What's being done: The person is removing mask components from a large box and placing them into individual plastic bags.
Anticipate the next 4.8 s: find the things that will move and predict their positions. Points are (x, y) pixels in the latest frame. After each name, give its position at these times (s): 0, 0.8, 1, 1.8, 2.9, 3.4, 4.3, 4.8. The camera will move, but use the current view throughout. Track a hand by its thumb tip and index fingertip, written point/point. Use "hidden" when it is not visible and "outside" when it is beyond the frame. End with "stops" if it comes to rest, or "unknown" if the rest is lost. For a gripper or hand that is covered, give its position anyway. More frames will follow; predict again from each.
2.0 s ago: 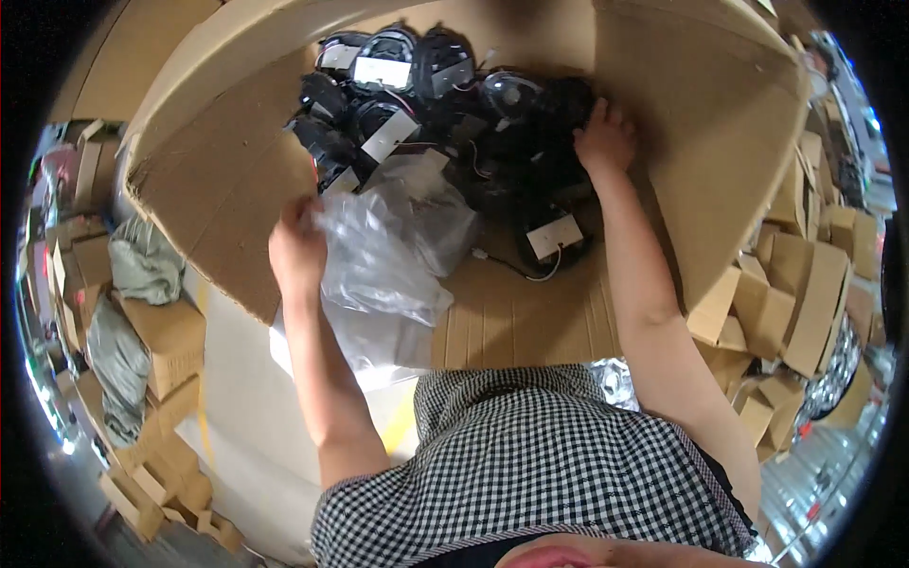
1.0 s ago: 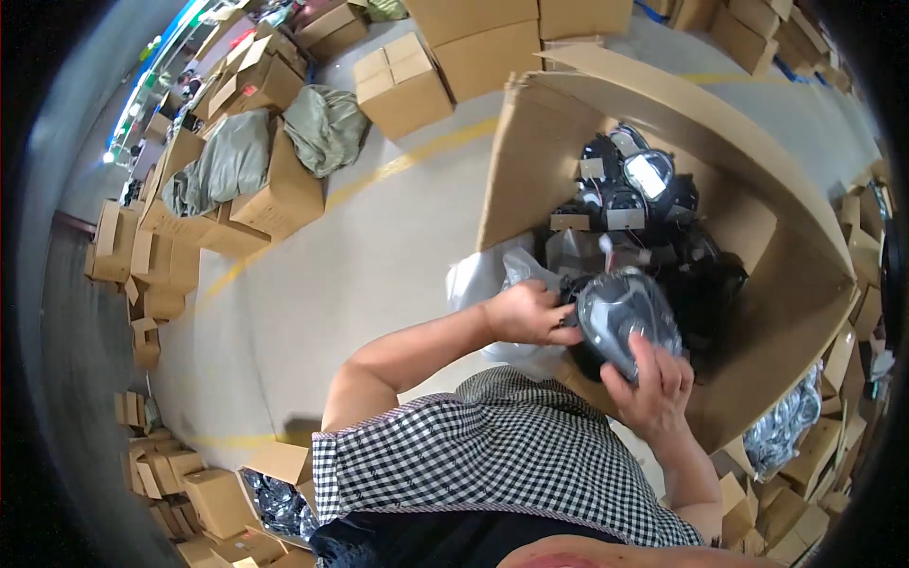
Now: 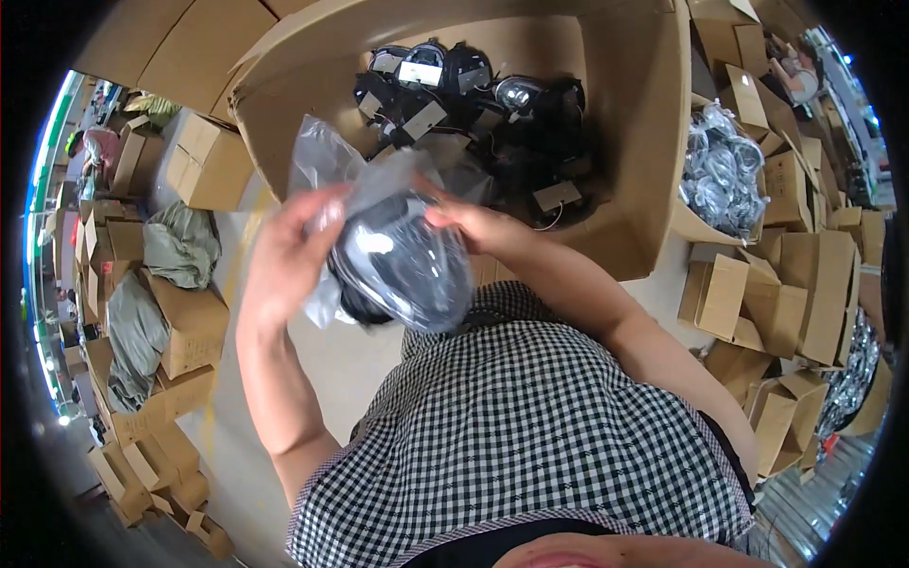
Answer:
black component with clear lens: (409, 263) (420, 249) (423, 248) hidden (431, 367) (509, 395) (586, 358) hidden
clear plastic bag: (372, 220) (414, 260) (418, 257) (355, 275) (438, 369) (510, 392) (586, 358) hidden
clear plastic bag: (454, 163) (454, 163) (454, 163) (454, 163) (454, 163) (454, 163) (436, 188) (447, 237)
left hand: (338, 216)/(339, 190) (384, 320)/(380, 305) (414, 326)/(392, 295) (367, 272)/(393, 234) (483, 412)/(487, 397) (503, 433)/(468, 422) (453, 161)/(454, 155) (444, 288)/(447, 284)
right hand: (429, 211)/(404, 175) (451, 217)/(461, 217) (457, 223)/(467, 215) (408, 296)/(375, 276) (511, 408)/(504, 382) (529, 429)/(528, 422) (573, 385)/(578, 375) (466, 303)/(471, 284)

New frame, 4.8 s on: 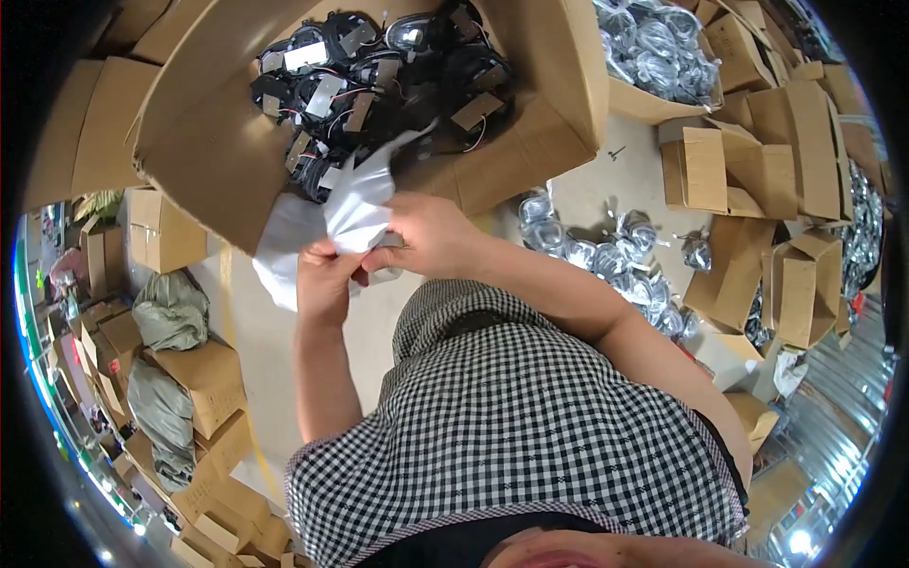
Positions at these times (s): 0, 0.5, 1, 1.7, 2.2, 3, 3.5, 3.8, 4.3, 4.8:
clear plastic bag: (364, 196) (378, 273) (362, 259) (392, 241) (364, 294) (374, 211) (364, 210) (348, 222) (369, 200) (333, 204)
black component with clear lens: (474, 111) (474, 111) (474, 111) (446, 108) (335, 157) (345, 328) (357, 221) (349, 238) (363, 202) (334, 211)
black component with clear lens: (327, 177) (327, 177) (327, 177) (332, 164) (301, 179) (389, 302) (401, 230) (407, 246) hidden hidden
left hand: (359, 246)/(361, 241) (289, 321)/(310, 312) (305, 224)/(302, 213) (327, 193)/(308, 168) (281, 214)/(290, 202) (308, 208)/(312, 203) (294, 246)/(294, 250) (267, 242)/(267, 233) (297, 269)/(289, 254) (318, 306)/(287, 261)
right hand: (375, 252)/(379, 231) (459, 203)/(467, 191) (385, 228)/(380, 224) (471, 126)/(468, 97) (404, 110)/(388, 94) (364, 294)/(322, 248) (358, 195)/(387, 145) (357, 205)/(374, 159) (403, 225)/(402, 178) (372, 184)/(377, 115)

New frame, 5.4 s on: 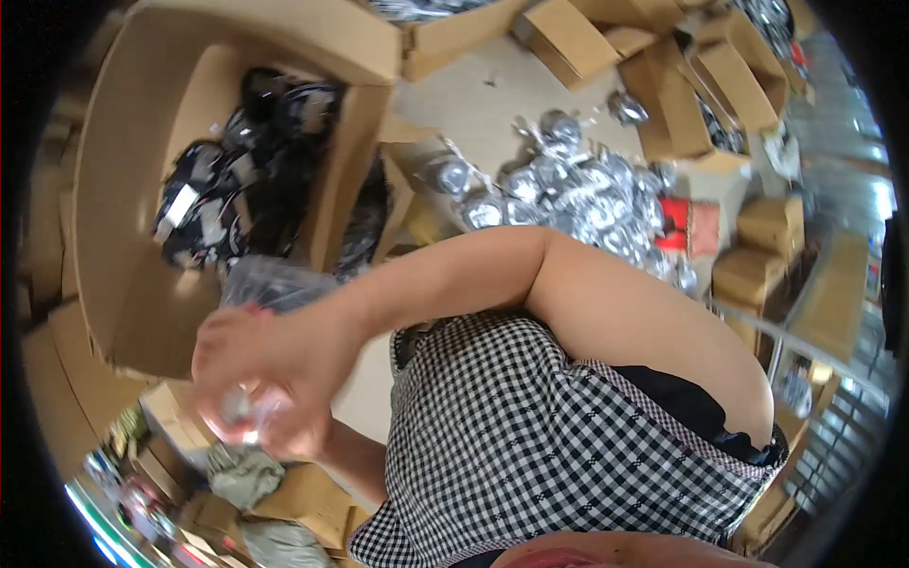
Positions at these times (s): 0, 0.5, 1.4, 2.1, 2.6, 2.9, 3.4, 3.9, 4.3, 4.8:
clear plastic bag: (273, 291) (443, 249) hidden hidden hidden hidden hidden hidden hidden hidden
black component with clear lens: (277, 291) (443, 249) hidden hidden hidden hidden hidden hidden hidden hidden
clear plastic bag: hidden hidden (292, 342) (286, 346) (300, 318) (300, 302) (301, 282) (286, 303) (268, 288) (342, 328)
black component with clear lens: hidden hidden hidden hidden (261, 229) (261, 229) (283, 193) (209, 239) (205, 243) (367, 258)
left hand: (231, 404)/(237, 374) (404, 301)/(404, 303) (301, 382)/(310, 379) (309, 388)/(314, 385) (263, 419)/(267, 399) (268, 324)/(259, 320) (257, 289)/(248, 289) (247, 307)/(227, 308) (227, 299)/(226, 289) (326, 314)/(310, 313)
right hand: (266, 455)/(214, 434) (452, 312)/(422, 294) (485, 204)/(478, 195) (364, 317)/(352, 309) (328, 210)/(335, 200) (302, 278)/(278, 283) (305, 235)/(269, 214) (232, 236)/(207, 208) (240, 265)/(214, 220) (358, 266)/(347, 231)

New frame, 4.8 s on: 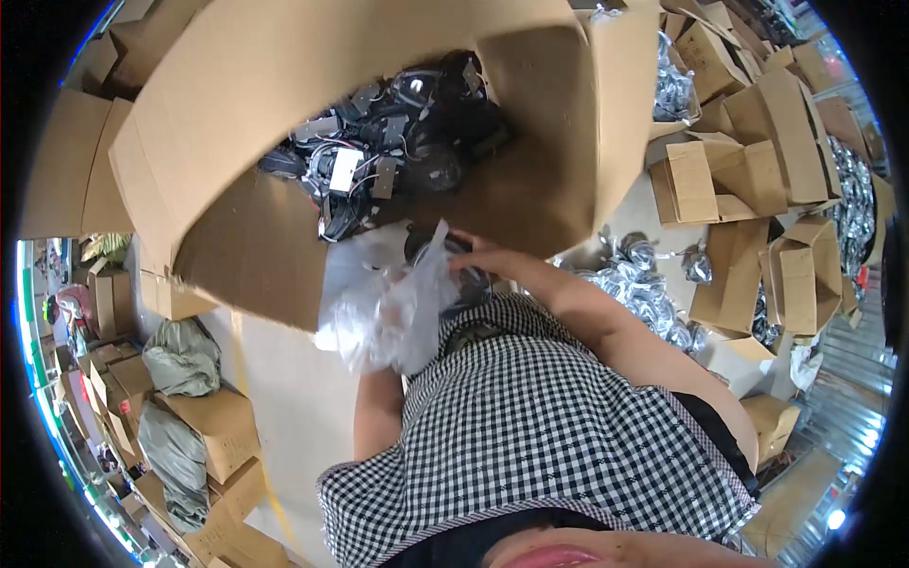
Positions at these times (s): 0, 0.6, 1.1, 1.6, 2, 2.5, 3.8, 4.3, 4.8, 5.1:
large open cardboard box: (391, 142) (391, 142) (391, 142) (391, 142) (391, 142) (391, 142) (368, 133) (354, 170) (359, 181) (345, 143)
clear plastic bag: (398, 312) (369, 251) (384, 218) (387, 201) (419, 187) (432, 223) hidden hidden hidden hidden
black component with clear lens: (452, 270) (442, 255) (409, 230) (383, 205) (416, 194) (428, 223) hidden hidden hidden hidden
left hand: (395, 292)/(375, 282) (335, 225)/(335, 217) (363, 266)/(351, 242) (347, 265)/(349, 250) (380, 225)/(421, 217) (432, 275)/(417, 286) (273, 317)/(281, 321) (269, 313)/(282, 316) (274, 314)/(278, 314) (300, 353)/(289, 355)
right hand: (445, 271)/(446, 236) (471, 225)/(435, 210) (419, 205)/(439, 206) (439, 162)/(437, 155) (412, 270)/(389, 232) (497, 293)/(479, 249) (548, 59)/(562, 39) (544, 108)/(548, 99) (432, 271)/(420, 275) (384, 296)/(381, 288)

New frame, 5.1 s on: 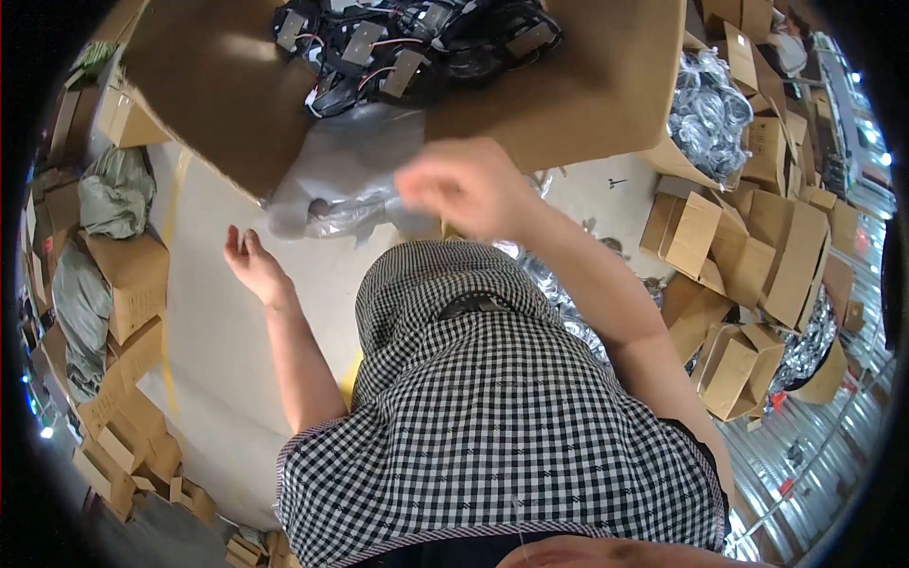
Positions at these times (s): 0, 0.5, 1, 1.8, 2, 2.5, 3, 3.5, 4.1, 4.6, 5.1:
clear plastic bag: hidden (357, 186) (356, 161) (380, 152) (405, 108) (432, 115) (420, 117) (370, 242) (316, 138) (380, 141) (410, 154)
black component with clear lens: (523, 35) (523, 35) (523, 35) (523, 35) (523, 35) (557, 57) (553, 29) (411, 164) (571, 113) (382, 160) (422, 146)
black component with clear lens: hidden hidden (350, 82) (350, 82) (350, 82) (370, 66) (366, 49) (366, 141) hidden hidden hidden
left hand: (248, 229)/(234, 225) (322, 246)/(323, 234) (363, 179)/(362, 183) (398, 161)/(398, 150) (312, 119)/(315, 99) (381, 66)/(366, 78) (364, 99)/(313, 62) (369, 131)/(383, 112) (241, 111)/(230, 109) (309, 129)/(291, 114) (316, 194)/(324, 187)
right hand: (413, 216)/(409, 202) (398, 155)/(395, 153) (406, 203)/(407, 187) (448, 117)/(441, 68) (448, 141)/(435, 123) (571, 63)/(595, 40) (566, 59)/(584, 39) (515, 177)/(480, 87) (620, 171)/(625, 100) (430, 138)/(440, 100) (498, 201)/(497, 150)

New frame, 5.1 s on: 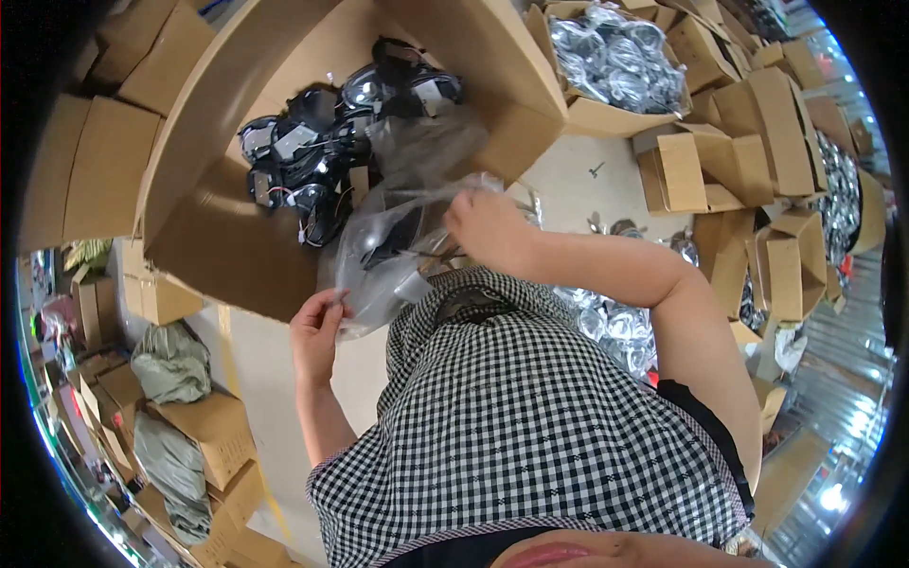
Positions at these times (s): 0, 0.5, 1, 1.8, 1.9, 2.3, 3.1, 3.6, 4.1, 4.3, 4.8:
clear plastic bag: (391, 248) (401, 236) (558, 234) (541, 274) (544, 269) (539, 299) hidden hidden hidden hidden hidden
black component with clear lens: (395, 239) (439, 240) (580, 239) (541, 275) (547, 271) (539, 299) hidden hidden hidden hidden hidden
clear plastic bag: (426, 145) (426, 145) (426, 145) (426, 145) (426, 145) (425, 143) (339, 253) (350, 233) (361, 134) (366, 139) (361, 274)
black component with clear lens: (430, 94) (430, 94) (430, 94) (430, 94) (430, 94) (430, 94) (430, 94) (430, 94) (428, 107) (425, 114) (345, 109)
black component with clear lens: hidden hidden hidden hidden hidden hidden (295, 136) (295, 136) (290, 145) (283, 140) (276, 107)
left hand: (337, 306)/(341, 299) (251, 254)/(251, 231) (469, 202)/(468, 166) (484, 202)/(472, 217) (441, 143)/(443, 160) (467, 118)/(460, 120) (215, 311)/(224, 306) (283, 234)/(277, 212) (310, 119)/(288, 125) (322, 124)/(296, 135) (341, 196)/(330, 193)
right hand: (470, 248)/(448, 212) (608, 194)/(624, 135) (688, 272)/(702, 231) (614, 306)/(611, 286) (625, 309)/(623, 295) (579, 291)/(584, 284) (445, 198)/(453, 197) (386, 204)/(365, 188) (435, 98)/(438, 72) (443, 119)/(443, 93) (382, 116)/(375, 94)

